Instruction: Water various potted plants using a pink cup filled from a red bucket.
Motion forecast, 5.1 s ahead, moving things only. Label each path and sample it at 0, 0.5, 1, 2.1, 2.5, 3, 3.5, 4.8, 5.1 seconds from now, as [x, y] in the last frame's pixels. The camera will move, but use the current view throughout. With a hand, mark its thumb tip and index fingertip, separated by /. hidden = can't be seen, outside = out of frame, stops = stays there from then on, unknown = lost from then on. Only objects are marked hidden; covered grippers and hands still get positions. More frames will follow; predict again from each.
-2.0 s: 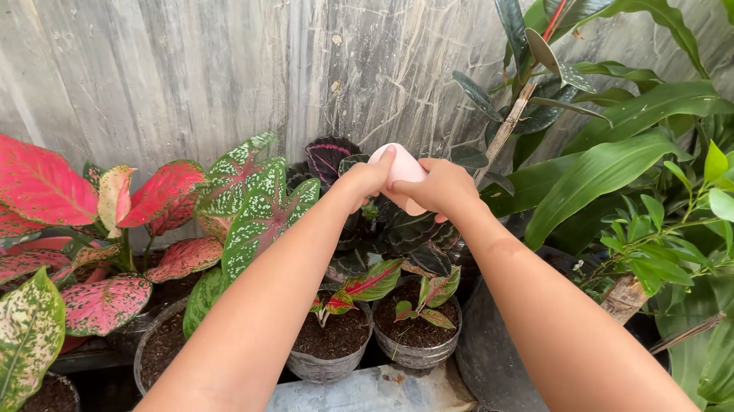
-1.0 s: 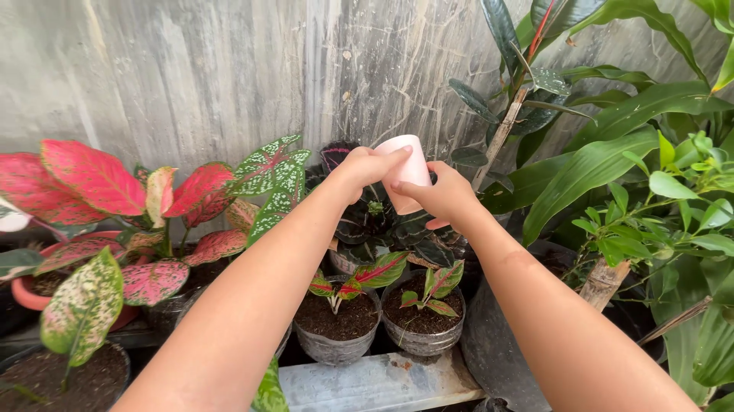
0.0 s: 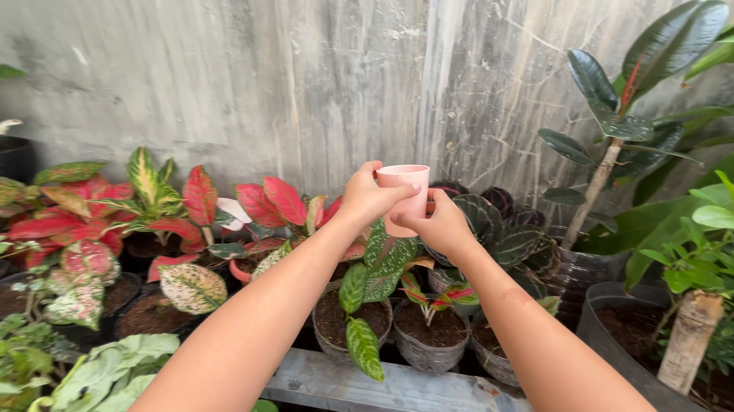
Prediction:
pink plastic cup: [403, 198] [325, 203] [245, 218] outside outside outside outside outside outside
left hand: [412, 189]/[376, 164] [335, 198]/[294, 168] [255, 216]/[205, 183] unknown
right hand: [394, 218]/[416, 198] [318, 227]/[342, 196] [242, 246]/[264, 205] outside outside outside outside outside outside

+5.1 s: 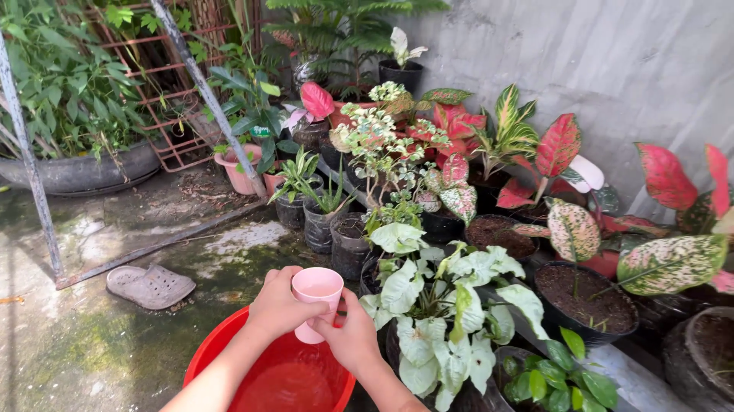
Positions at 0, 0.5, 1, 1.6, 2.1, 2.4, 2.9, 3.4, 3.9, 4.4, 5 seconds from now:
pink plastic cup: [315, 302] [459, 254] outside outside hidden hidden hidden hidden hidden hidden hidden
left hand: [324, 310]/[300, 272] [469, 263]/[439, 215] outside/[718, 239] outside unknown
right hand: [308, 321]/[336, 288] [455, 276]/[480, 244] outside outside unknown

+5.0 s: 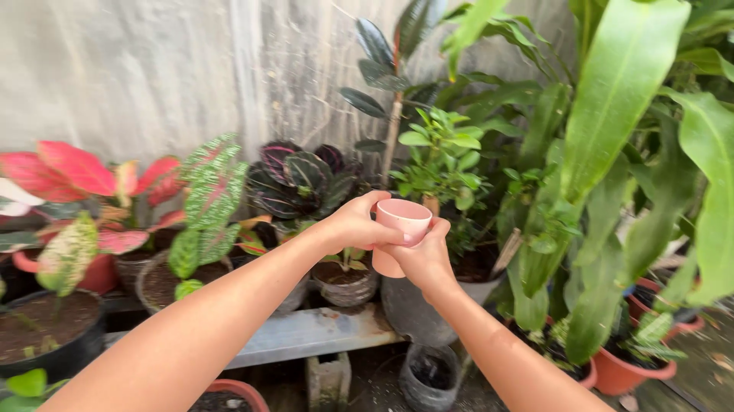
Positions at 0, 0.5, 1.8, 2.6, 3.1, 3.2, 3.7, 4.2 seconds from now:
pink plastic cup: [399, 235] [257, 230] outside outside outside outside outside hidden
left hand: [403, 239]/[391, 198] [261, 240]/[236, 186] unknown
right hand: [375, 240]/[424, 216] [225, 246]/[286, 208] unknown

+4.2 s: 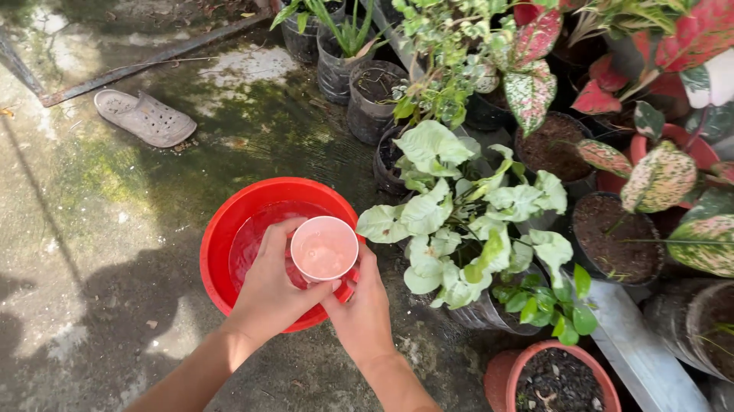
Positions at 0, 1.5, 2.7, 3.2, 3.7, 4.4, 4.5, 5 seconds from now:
pink plastic cup: [325, 254] [731, 124] [728, 47] [650, 89] [620, 104] [612, 102] [612, 101] [618, 98]
left hand: [335, 285]/[306, 222] outside outside/[719, 9] [682, 95]/[654, 52] [648, 107]/[619, 66] [634, 112]/[605, 68] [634, 110]/[605, 67] [630, 110]/[611, 70]
right hand: [318, 287]/[352, 239] [686, 160]/outside [698, 58]/outside [622, 107]/[646, 109] [601, 119]/[608, 123] [602, 110]/[596, 119] [602, 109]/[596, 118] [614, 103]/[595, 110]

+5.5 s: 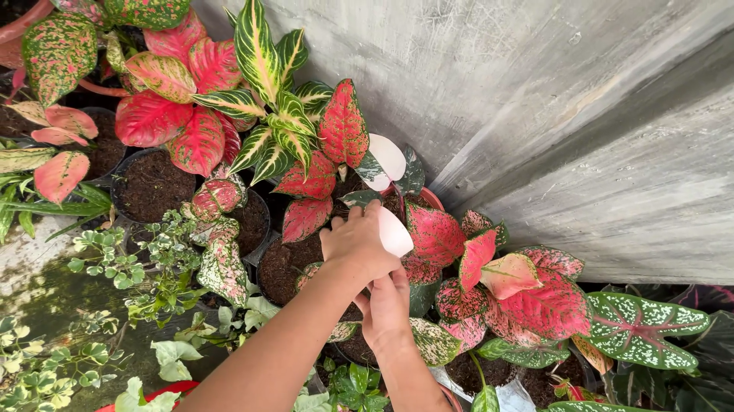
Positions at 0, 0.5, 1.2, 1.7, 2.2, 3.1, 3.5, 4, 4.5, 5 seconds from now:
pink plastic cup: [384, 240] [345, 274] outside outside outside outside outside outside outside outside
left hand: [393, 270]/[371, 200] [359, 303]/[315, 238] outside outside outside outside outside outside outside outside
right hand: [373, 256]/[375, 252] [333, 303]/[363, 266] outside outside outside outside outside outside outside outside

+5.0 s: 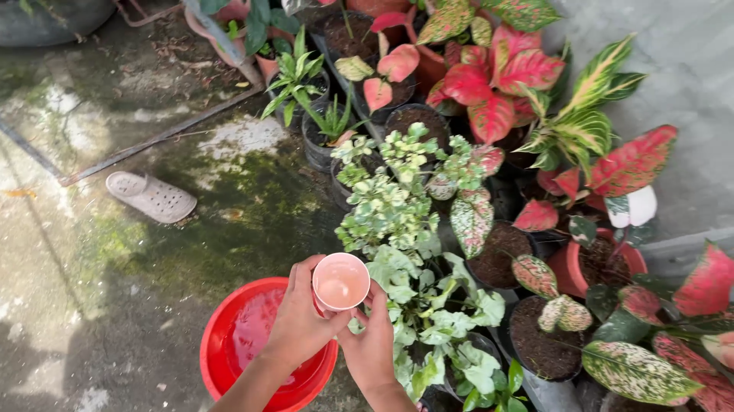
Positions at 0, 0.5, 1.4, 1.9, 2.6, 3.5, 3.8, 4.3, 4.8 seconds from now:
pink plastic cup: [341, 285] [447, 259] [654, 182] [688, 152] [678, 152] [694, 134] [726, 111] [705, 82] [640, 106]
left hand: [349, 311]/[322, 257] [455, 287]/[433, 226] [669, 201]/[636, 147] [691, 156]/[660, 127] [685, 151]/[647, 127] [698, 129]/[665, 110] outside/[722, 73] [713, 76]/[693, 47] [643, 97]/[607, 83]
right hand: [333, 316]/[361, 281] [430, 290]/[468, 256] [634, 210]/[689, 173] [673, 166]/[723, 143] [657, 165]/[707, 146] [673, 148]/[723, 125] [693, 133]/outside [678, 105]/[730, 74] [634, 115]/[661, 90]

